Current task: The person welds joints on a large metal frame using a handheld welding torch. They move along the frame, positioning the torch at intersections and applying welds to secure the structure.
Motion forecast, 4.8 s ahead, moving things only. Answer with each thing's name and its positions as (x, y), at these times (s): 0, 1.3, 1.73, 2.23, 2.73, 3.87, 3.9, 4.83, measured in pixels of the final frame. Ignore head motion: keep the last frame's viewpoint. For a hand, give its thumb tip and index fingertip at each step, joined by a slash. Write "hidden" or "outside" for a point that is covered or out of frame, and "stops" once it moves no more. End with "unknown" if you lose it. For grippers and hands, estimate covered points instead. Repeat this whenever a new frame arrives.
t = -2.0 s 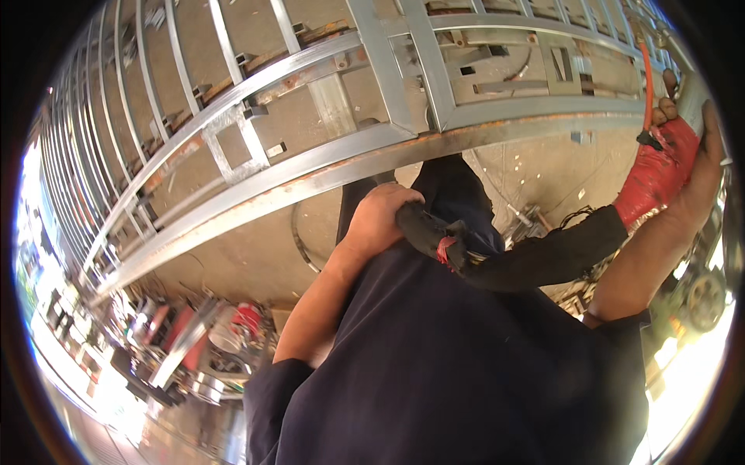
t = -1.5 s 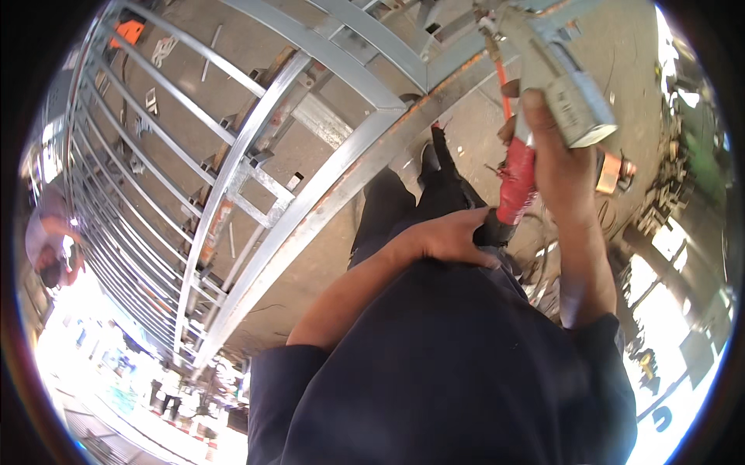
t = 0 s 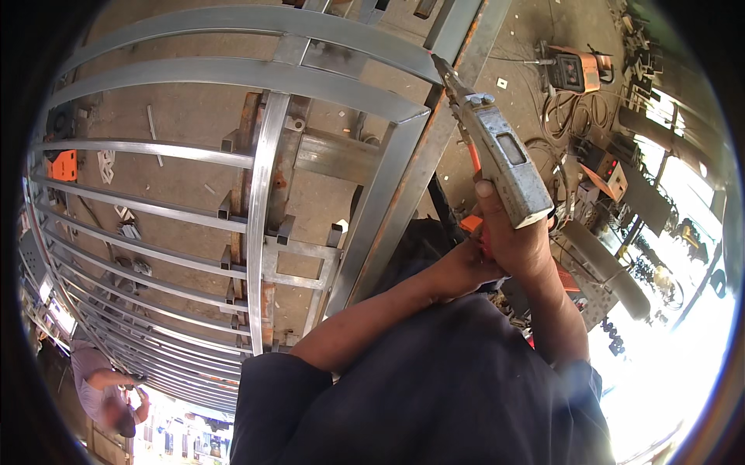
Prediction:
silver welding torch with red-taped handle: (501, 163) (511, 167) (517, 170) (518, 175) (519, 180) (519, 189) (519, 190) (606, 172)
black sleeved welding cable: (442, 209) (431, 216) (428, 222) (428, 228) (429, 231) (429, 234) (429, 234) (510, 235)
left hand: (509, 273)/(509, 234) (516, 278)/(522, 246) (517, 280)/(523, 245) (520, 285)/(527, 246) (520, 287)/(526, 244) (522, 294)/(530, 269) (521, 294)/(529, 268) (509, 421)/(520, 392)
right hand: (481, 185)/(483, 175) (484, 185)/(493, 173) (484, 189)/(491, 182) (489, 192)/(493, 190) (489, 197)/(494, 195) (489, 209)/(494, 205) (490, 210)/(494, 205) (572, 196)/(573, 161)

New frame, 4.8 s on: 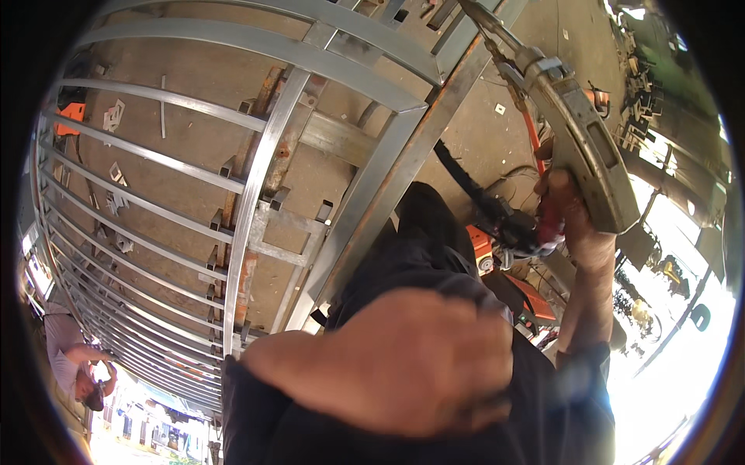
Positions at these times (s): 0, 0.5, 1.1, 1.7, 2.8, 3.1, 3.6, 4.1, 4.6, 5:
silver welding torch with red-taped handle: (576, 157) (633, 3) hidden outside (244, 1) (235, 6) (236, 2) (230, 2) outside outside
black sleeved welding cable: (489, 209) (530, 148) (650, 126) (691, 141) (718, 169) hidden hidden hidden hidden hidden
left hand: (487, 387)/(499, 349) (592, 269)/(591, 210) (586, 153)/(566, 135) (584, 196)/(578, 170) (567, 231)/(577, 196) (566, 228)/(577, 187) (568, 225)/(580, 184) stops

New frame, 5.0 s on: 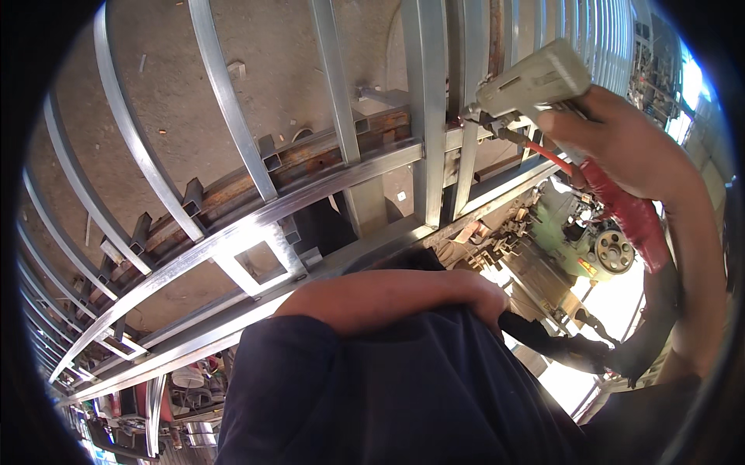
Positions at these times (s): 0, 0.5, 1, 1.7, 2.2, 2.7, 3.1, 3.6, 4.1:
silver welding torch with red-taped handle: (547, 110) (563, 113) (547, 123) (541, 118) (541, 119) (545, 123) (550, 125) (556, 128) (562, 136)
black sleeved welding cable: (576, 351) (552, 348) (540, 350) (541, 347) stops
left hand: (494, 346)/(494, 324) (487, 336)/(484, 314) (489, 329)/(483, 314) (496, 327)/(492, 314) stops
right hand: (548, 120)/(546, 109) (562, 97)/(550, 119) (550, 102)/(531, 121) (545, 96)/(524, 111) (545, 99)/(522, 113) (549, 99)/(525, 111) (553, 103)/(531, 116) (560, 106)/(536, 117) (567, 112)/(542, 121)

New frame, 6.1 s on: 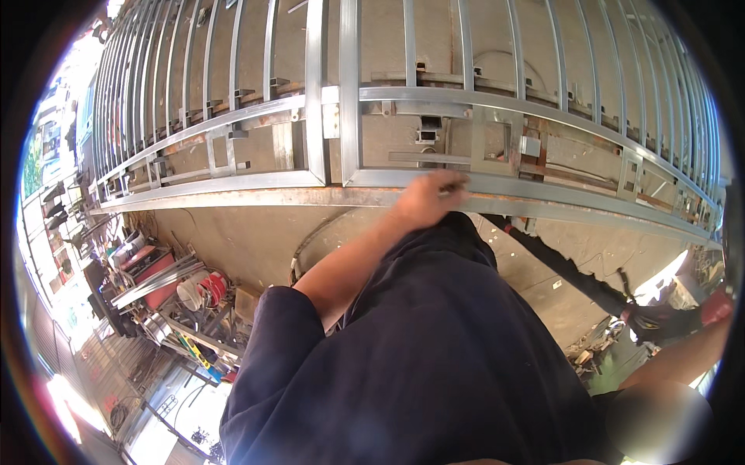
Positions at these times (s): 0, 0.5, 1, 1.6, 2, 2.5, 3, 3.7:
silver welding torch with red-taped handle: hidden (561, 111) (479, 141) (416, 159) (410, 156) stops
black sleeved welding cable: hidden (533, 235) (477, 269) (399, 266) (387, 257) (385, 256) (389, 256) (390, 260)
left hand: (462, 194)/(461, 179) (338, 54)/(336, 52) (338, 194)/(334, 193) (291, 202)/(283, 200) (295, 209)/(286, 207) stops

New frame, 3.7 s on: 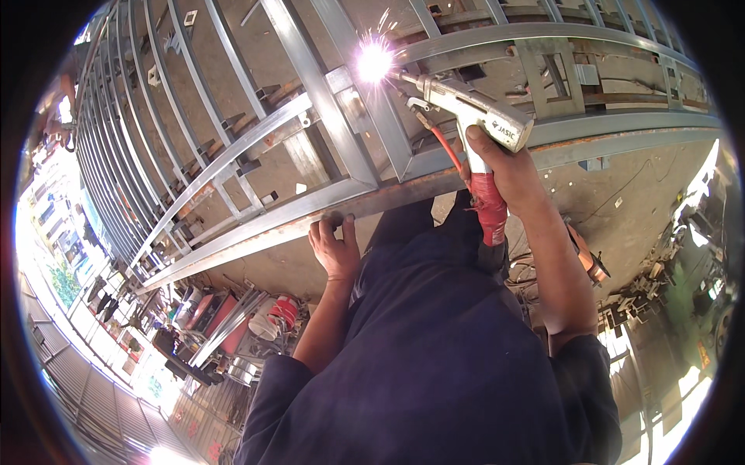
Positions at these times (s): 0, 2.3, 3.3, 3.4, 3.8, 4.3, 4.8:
silver welding torch with red-taped handle: (475, 128) hidden outside outside outside stops
black sleeved welding cable: (492, 258) hidden (644, 37) stops
left hand: (349, 218)/(338, 222) (609, 129)/(598, 106) (418, 4)/(398, 3) stops

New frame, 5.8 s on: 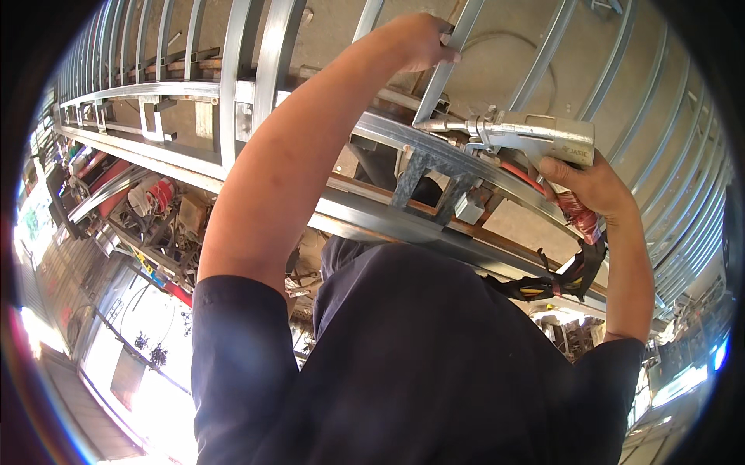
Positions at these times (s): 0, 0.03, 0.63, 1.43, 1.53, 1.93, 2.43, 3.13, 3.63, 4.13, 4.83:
silver welding torch with red-taped handle: (544, 144) (544, 144) (542, 147) (547, 153) (548, 154) (589, 177) (608, 216) (592, 253) (596, 285) (627, 380) (612, 443)
black sleeved welding cable: (538, 287) (538, 287) (536, 287) (538, 288) (539, 288) (538, 299) (547, 329) (550, 329) (533, 346) (486, 369) (521, 333)
left hand: (457, 58)/(444, 34) (457, 58)/(445, 34) (458, 62)/(446, 31) (454, 60)/(444, 31) (455, 61)/(446, 33) (456, 56)/(440, 29) (442, 54)/(431, 28) outside (439, 61)/(421, 28) (436, 295)/(444, 263) (443, 283)/(443, 274)
right hand: (541, 164)/(534, 146) (539, 163)/(533, 145) (536, 168)/(530, 150) (543, 176)/(536, 150) (544, 176)/(537, 153) (584, 197)/(574, 174) (599, 236)/(590, 202) (584, 266)/(580, 237) (584, 296)/(599, 260) (628, 399)/(631, 362) outside/(633, 444)

